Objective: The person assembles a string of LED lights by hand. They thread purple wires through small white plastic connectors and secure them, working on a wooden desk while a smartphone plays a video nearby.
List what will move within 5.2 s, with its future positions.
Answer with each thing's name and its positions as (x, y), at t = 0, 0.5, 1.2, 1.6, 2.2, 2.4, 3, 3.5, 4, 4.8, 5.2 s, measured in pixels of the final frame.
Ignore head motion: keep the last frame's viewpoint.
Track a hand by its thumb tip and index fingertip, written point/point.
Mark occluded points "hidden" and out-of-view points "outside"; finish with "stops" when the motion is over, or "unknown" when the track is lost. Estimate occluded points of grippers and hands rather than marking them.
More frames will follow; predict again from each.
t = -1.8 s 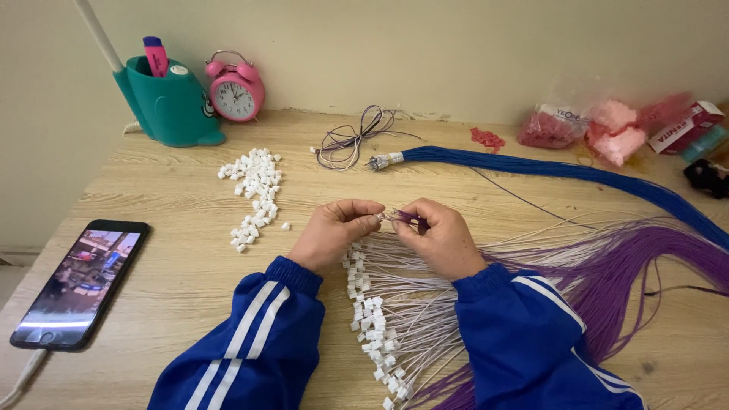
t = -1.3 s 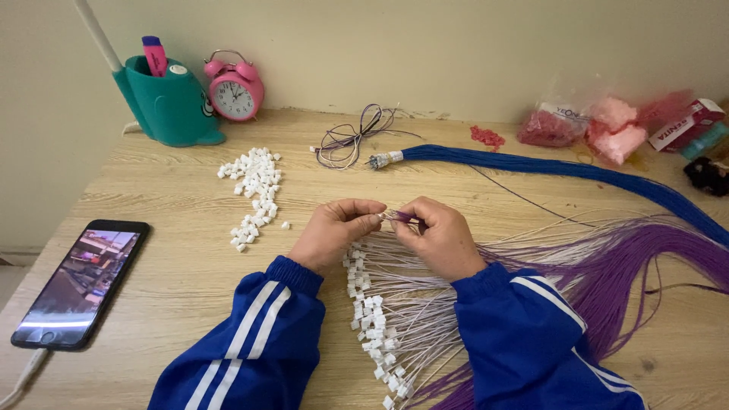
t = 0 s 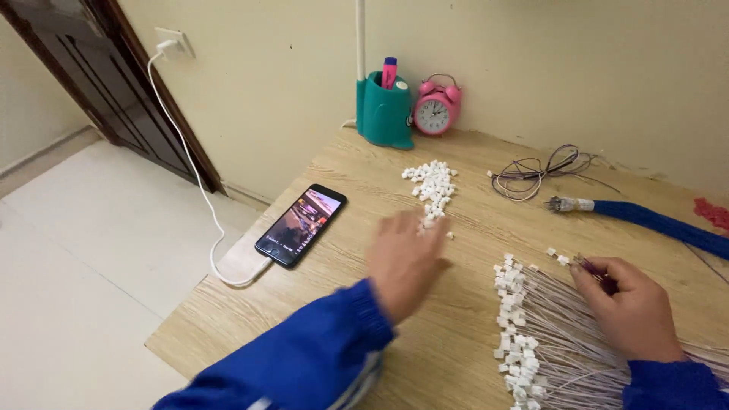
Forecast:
bunch of purple wires: (599, 277) (597, 278) (598, 278) (598, 277) (596, 279) (596, 278) (597, 278) (595, 279) (594, 277) (573, 256) (573, 260)
white connector on white wire: (563, 260) (561, 263) (561, 264) (562, 263) (560, 265) (561, 264) (561, 264) (560, 264) (560, 262) (550, 247) (549, 252)
left hand: (448, 266)/(444, 218) (353, 247)/(316, 214) (433, 268)/(407, 222) (479, 283)/(461, 244) (360, 246)/(322, 217) (385, 234)/(350, 201) (427, 264)/(397, 221) (452, 273)/(442, 237) (520, 236)/(525, 226) (518, 255)/(520, 252) (516, 264)/(517, 257)
right hand: (577, 273)/(578, 269) (575, 276)/(575, 271) (574, 279)/(574, 272) (576, 277)/(578, 269) (574, 277)/(575, 273) (574, 278)/(575, 273) (576, 278)/(575, 272) (574, 278)/(572, 272) (574, 274)/(576, 265) (568, 257)/(567, 251) (571, 261)/(562, 249)

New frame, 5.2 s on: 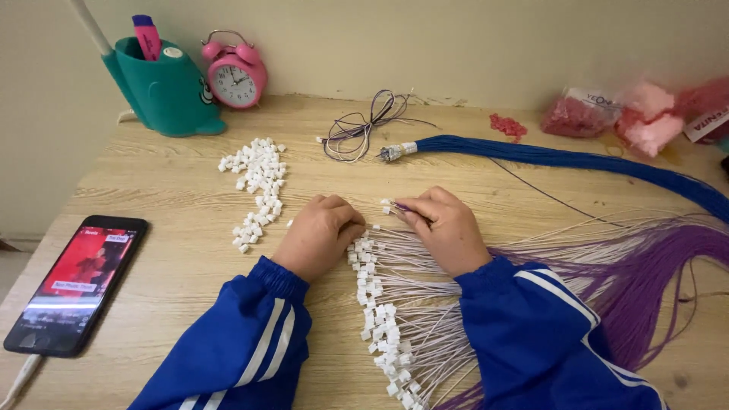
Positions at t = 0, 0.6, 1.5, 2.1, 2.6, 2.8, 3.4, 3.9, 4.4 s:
bunch of purple wires: (408, 211) (404, 222) (406, 224) (406, 228) (409, 222) (409, 225) (425, 201) (479, 182) (411, 214)
white connector on white wire: (386, 210) (389, 207) (397, 200) (399, 199) (395, 201) (393, 204) (407, 192) (470, 170) (411, 187)
left hand: (363, 230)/(363, 223) (366, 231)/(366, 226) (362, 232)/(367, 221) (360, 240)/(371, 216) (364, 216)/(364, 202) (374, 219)/(378, 213) (386, 240)/(389, 234) (379, 236)/(386, 226) (391, 226)/(394, 211)
right hand: (406, 212)/(396, 203) (397, 232)/(392, 219) (393, 233)/(395, 220) (391, 236)/(393, 226) (398, 229)/(402, 222) (396, 232)/(401, 226) (417, 205)/(418, 198) (472, 183)/(471, 179) (406, 220)/(400, 219)

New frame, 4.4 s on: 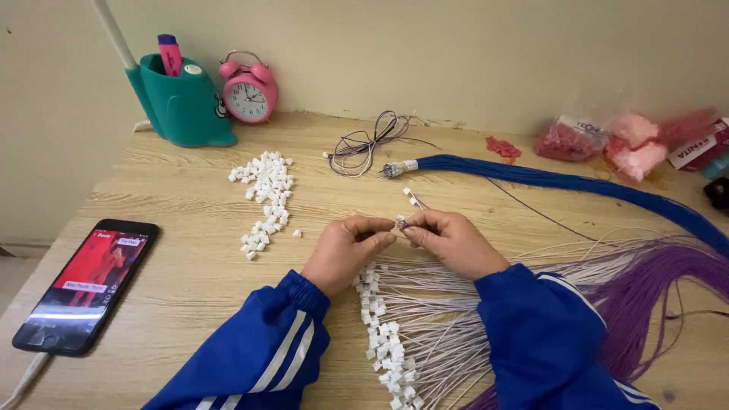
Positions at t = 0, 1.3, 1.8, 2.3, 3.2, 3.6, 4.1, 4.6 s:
white connector on white wire: (413, 202) (406, 203) (404, 202) (404, 203) (402, 205) stops
left hand: (394, 238)/(396, 224) (382, 233)/(387, 214) (383, 232)/(385, 213) (382, 232)/(381, 219) (380, 232)/(376, 215) stops

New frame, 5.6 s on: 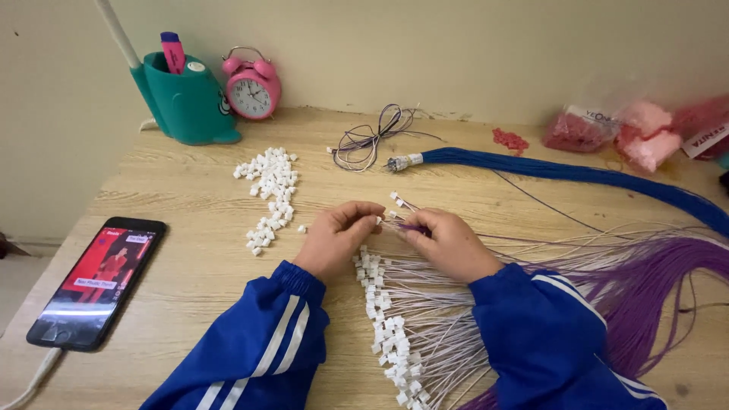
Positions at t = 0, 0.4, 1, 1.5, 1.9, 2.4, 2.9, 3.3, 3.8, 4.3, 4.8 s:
left hand: (374, 221)/(382, 209) (382, 223)/(385, 209) (392, 227)/(392, 219) (384, 217)/(387, 213) (383, 215)/(391, 219) (385, 214)/(392, 218) (384, 211)/(389, 215) (385, 213)/(391, 216) (388, 214)/(390, 215) (390, 215)/(391, 217) (382, 212)/(382, 211)
right hand: (405, 235)/(401, 230) (404, 232)/(400, 225) (403, 226)/(398, 225) (405, 226)/(403, 222) (402, 230)/(401, 222) (400, 231)/(400, 223) (405, 227)/(402, 224) (403, 229)/(401, 225) (401, 229)/(403, 226) (401, 226)/(400, 226) (412, 220)/(403, 217)

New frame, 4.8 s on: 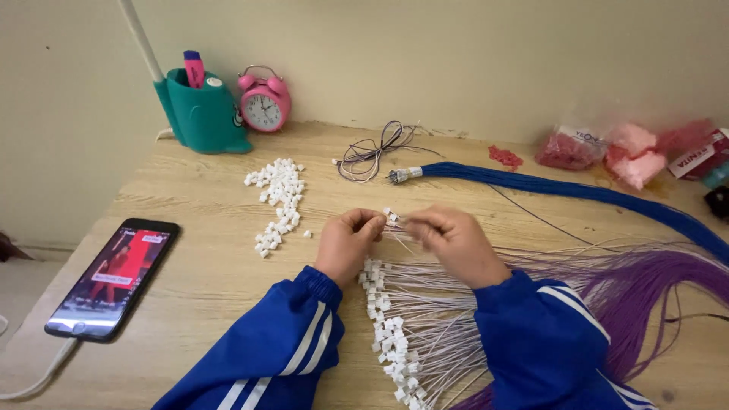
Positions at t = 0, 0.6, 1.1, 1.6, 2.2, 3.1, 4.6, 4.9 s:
bunch of purple wires: (410, 225) (407, 242) (407, 248) (415, 233) (407, 231) (410, 225) (415, 228) (415, 230)
left hand: (383, 219)/(383, 219) (374, 233)/(384, 224) (367, 225)/(379, 216) (381, 230)/(384, 223) (388, 234)/(387, 227) (383, 229)/(387, 222) stops
right hand: (411, 226)/(403, 223) (398, 257)/(397, 253) (399, 260)/(401, 253) (404, 242)/(404, 237) (402, 237)/(399, 238) (403, 228)/(404, 225) (403, 235)/(404, 230) (402, 237)/(404, 233)

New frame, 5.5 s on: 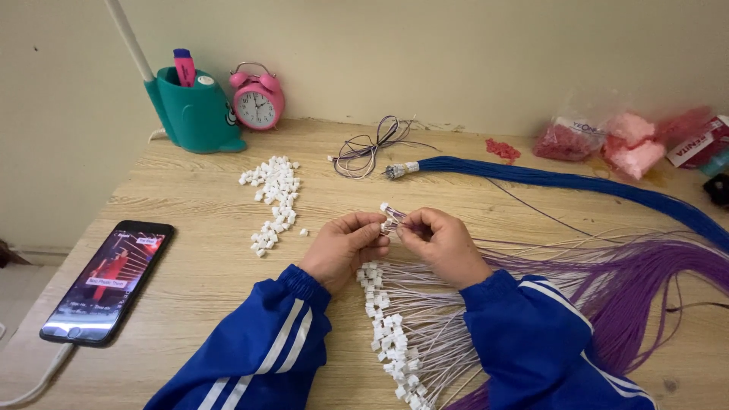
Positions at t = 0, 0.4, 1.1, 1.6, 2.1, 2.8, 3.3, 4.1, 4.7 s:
right hand: (398, 233)/(402, 229) (397, 235)/(401, 231) (403, 218)/(399, 219) (401, 219)/(402, 215) (401, 225)/(395, 225) (398, 227)/(396, 224) (400, 225)/(399, 224) (401, 231)/(400, 231) (401, 230)/(403, 234)

